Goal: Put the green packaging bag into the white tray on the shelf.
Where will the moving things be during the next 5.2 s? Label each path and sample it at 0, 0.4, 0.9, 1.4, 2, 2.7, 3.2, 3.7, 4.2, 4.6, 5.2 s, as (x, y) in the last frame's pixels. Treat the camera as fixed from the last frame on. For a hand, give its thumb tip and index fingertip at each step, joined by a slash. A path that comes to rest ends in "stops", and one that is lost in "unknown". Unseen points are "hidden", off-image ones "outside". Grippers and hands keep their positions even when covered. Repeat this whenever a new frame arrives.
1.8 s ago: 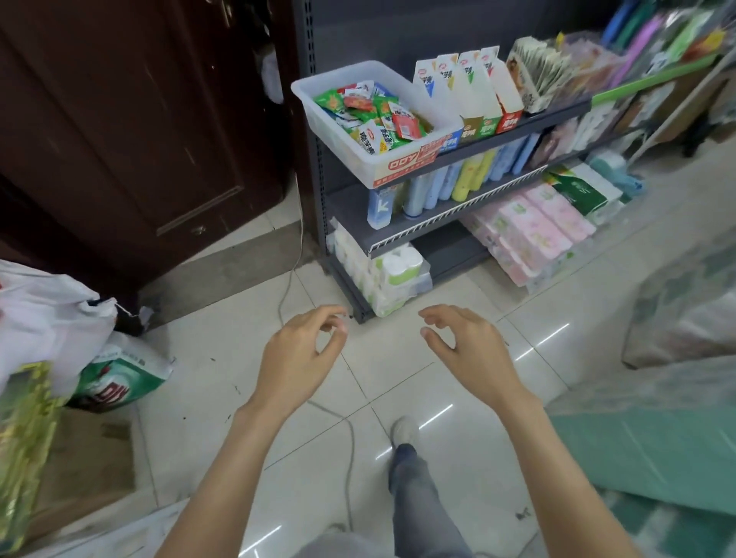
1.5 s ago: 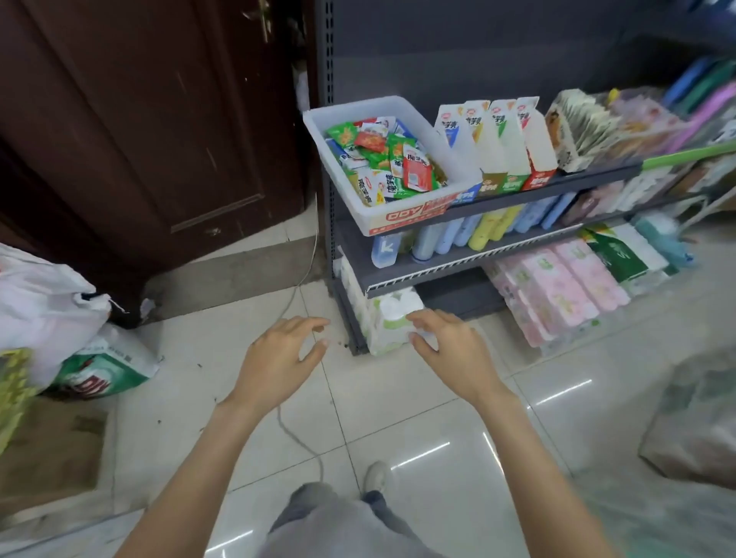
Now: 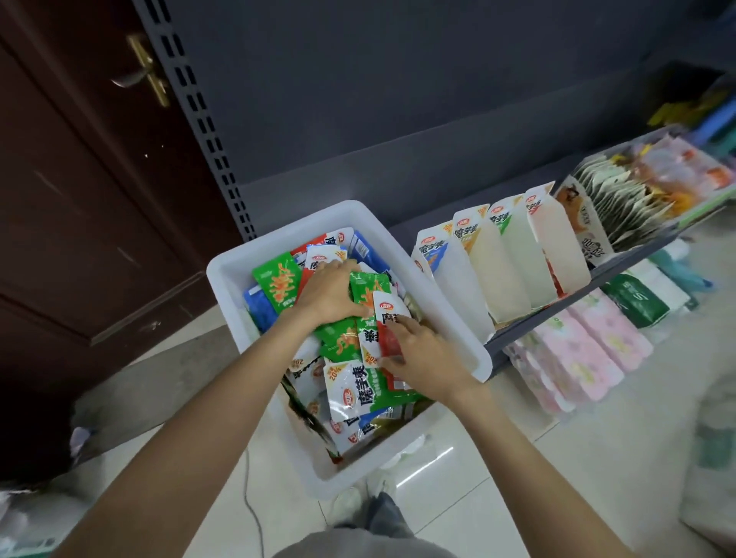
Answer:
green snack packet: (343, 326) (336, 259) (568, 298) (650, 221) (526, 234) (515, 228) stops
red snack packet: (391, 328) (391, 328) (391, 328) (391, 328) (391, 328) (391, 328) (391, 328) (452, 273) (624, 209) (595, 210) (562, 220)
left hand: (374, 309)/(358, 263) (319, 250)/(300, 218) (548, 309)/(557, 285) (540, 267)/(523, 246) (517, 265)/(499, 245) (492, 278)/(477, 268) (417, 342)/(375, 329) (453, 288)/(445, 282) (601, 226)/(595, 198) (563, 238)/(541, 217) (560, 237)/(544, 226)
right hand: (378, 353)/(386, 316) (390, 311)/(400, 277) (610, 285)/(597, 268) (684, 199)/(677, 192) (529, 206)/(510, 202) (543, 226)/(530, 222) (399, 296)/(379, 290) (455, 252)/(452, 231) (645, 193)/(634, 186) (603, 190)/(594, 182) (595, 187)/(589, 171)

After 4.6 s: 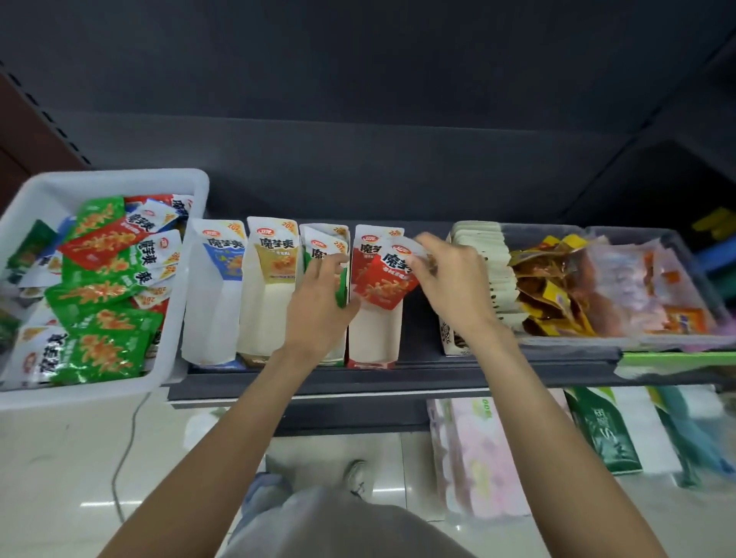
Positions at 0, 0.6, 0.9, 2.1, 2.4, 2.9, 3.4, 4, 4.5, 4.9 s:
red snack packet: (391, 274) (375, 272) (375, 272) (375, 272) (375, 272) (375, 272) (375, 272) (375, 272) hidden hidden
red snack packet: (117, 235) (117, 235) (117, 235) (103, 238) (329, 255) (379, 282) (380, 270) stops
green snack packet: (123, 262) (123, 262) (123, 262) (123, 262) (123, 262) (123, 262) (123, 262) (123, 262) (63, 249) (197, 269)
left hand: (364, 293)/(347, 258) (351, 288)/(341, 269) (189, 268)/(197, 256) (62, 247)/(48, 218) (266, 270)/(254, 229) (374, 329)/(359, 263) (347, 299)/(344, 264) (120, 286)/(100, 247) (36, 254)/(55, 242) (156, 279)/(165, 262)
right hand: (411, 253)/(412, 241) (404, 246)/(406, 225) (283, 263)/(270, 247) (146, 233)/(150, 207) (373, 261)/(370, 264) (398, 272)/(401, 257) (389, 260)/(404, 239) (125, 269)/(119, 244) (73, 222)/(86, 209) (214, 277)/(248, 223)

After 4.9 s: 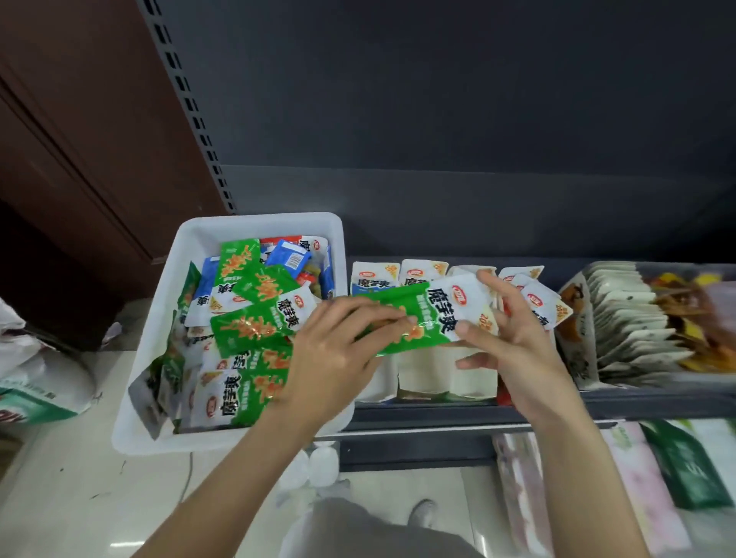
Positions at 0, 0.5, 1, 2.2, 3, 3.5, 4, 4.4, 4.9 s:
green snack packet: (425, 315) (485, 312) (488, 316) hidden hidden hidden hidden hidden hidden
green snack packet: (262, 322) (262, 322) (262, 322) (406, 327) (480, 323) stops
green snack packet: (239, 395) (239, 395) (239, 395) (239, 395) (239, 395) (239, 395) (239, 395) (273, 351) (329, 310)
left hand: (386, 324)/(409, 310) (467, 350)/(445, 294) (436, 332)/(438, 303) (377, 338)/(376, 326) (462, 345)/(460, 301) (330, 328)/(334, 313) (269, 374)/(245, 315) (247, 376)/(248, 327) (311, 311)/(307, 278)
right hand: (455, 324)/(472, 273) (520, 310)/(514, 281) (509, 300)/(508, 283) (442, 302)/(444, 303) (500, 311)/(501, 300) (386, 325)/(376, 316) (278, 370)/(275, 329) (287, 324)/(289, 326) (359, 311)/(364, 296)

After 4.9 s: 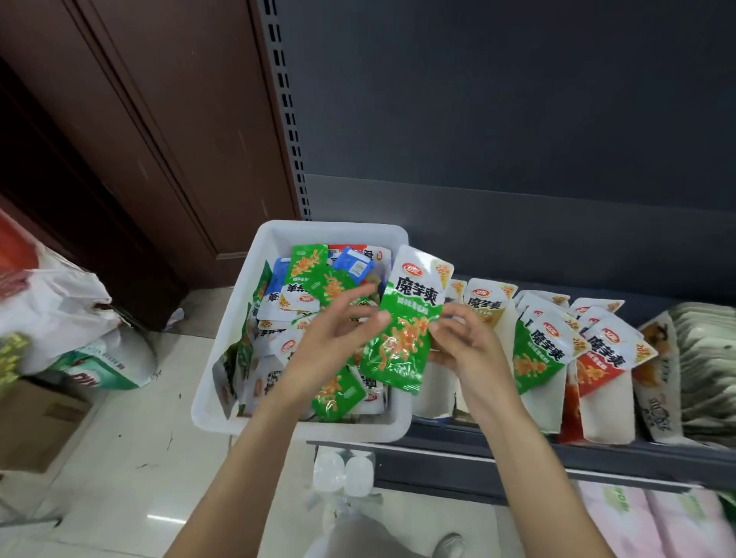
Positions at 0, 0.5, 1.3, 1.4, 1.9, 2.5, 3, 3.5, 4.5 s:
green snack packet: (406, 319) (601, 356) (553, 354) (553, 354) (553, 354) (553, 354) (553, 354) hidden hidden
green snack packet: (333, 391) (333, 391) (333, 391) (333, 391) (322, 373) (412, 332) (588, 357) (551, 366) (547, 368)
green snack packet: (330, 336) (330, 336) (330, 336) (330, 336) (330, 336) (330, 336) (330, 336) (330, 336) (331, 354)
left hand: (389, 318)/(384, 286) (564, 342)/(563, 332) (431, 321)/(427, 313) (373, 338)/(366, 320) (326, 375)/(298, 320) (391, 343)/(393, 306) (563, 355)/(556, 342) (529, 333)/(528, 318) (321, 387)/(326, 332)
right hand: (428, 324)/(434, 310) (619, 357)/(634, 368) (526, 339)/(524, 328) (457, 340)/(451, 328) (327, 371)/(333, 331) (422, 335)/(428, 315) (610, 369)/(611, 366) (574, 372)/(600, 362) (338, 357)/(337, 336)

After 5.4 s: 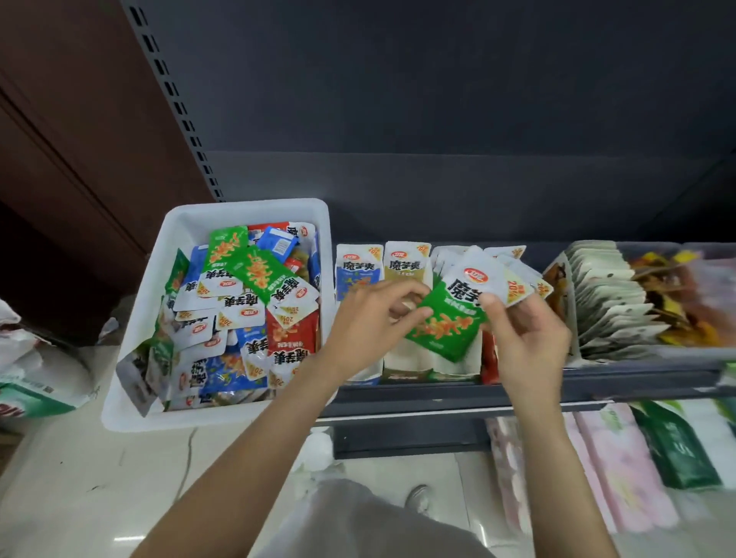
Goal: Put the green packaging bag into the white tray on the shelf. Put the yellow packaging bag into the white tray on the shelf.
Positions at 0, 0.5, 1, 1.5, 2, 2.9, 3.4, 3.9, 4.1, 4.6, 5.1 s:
green snack packet: (466, 304) (464, 317) (460, 328) stops
yellow snack packet: (137, 377) (137, 377) (137, 377) (137, 365) (140, 289) (416, 277) (406, 277) stops
left hand: (433, 309)/(428, 297) (439, 325)/(441, 286) (320, 312)/(319, 303) (162, 362)/(141, 341) (80, 299)/(78, 285) (389, 292)/(384, 283) (393, 294)/(380, 257) (323, 275)/(320, 262) (239, 309)/(228, 291) (244, 320)/(236, 299) (255, 330)/(248, 285)
right hand: (485, 291)/(488, 283) (478, 313)/(489, 307) (372, 317)/(366, 308) (250, 344)/(249, 303) (210, 291)/(217, 245) (425, 259)/(435, 242) (418, 255)/(417, 250) (388, 253)/(382, 241) (305, 290)/(298, 276) (272, 314)/(265, 287) (283, 329)/(281, 292)

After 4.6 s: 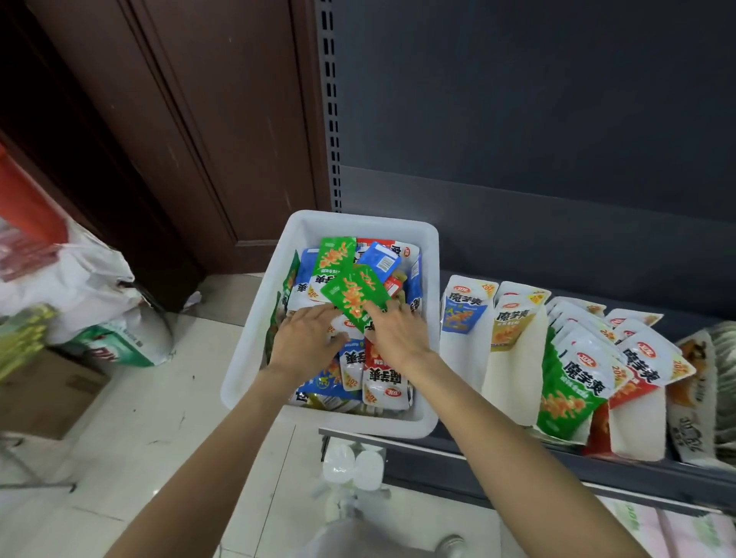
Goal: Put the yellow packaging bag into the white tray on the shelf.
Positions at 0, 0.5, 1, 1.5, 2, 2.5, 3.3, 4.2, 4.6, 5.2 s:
green snack packet: hidden (356, 331) (404, 340) (679, 380) (568, 381) (576, 386) (576, 386) hidden hidden hidden
green snack packet: (358, 298) (358, 298) (358, 298) (358, 298) (358, 298) (358, 298) (372, 304) (598, 392) (583, 398) (603, 403)
left hand: (346, 329)/(339, 306) (353, 340)/(353, 295) (393, 333)/(387, 339) (534, 363)/(540, 340) (549, 400)/(550, 360) (406, 327)/(405, 316) (367, 311)/(361, 272) (578, 379)/(582, 363) (541, 389)/(551, 353) (376, 329)/(377, 313)
right hand: (370, 328)/(367, 300) (378, 345)/(383, 309) (432, 316)/(428, 309) outside (599, 364)/(602, 352) (473, 341)/(460, 322) (384, 303)/(387, 278) (630, 390)/(633, 381) (612, 391)/(623, 368) (446, 357)/(438, 337)

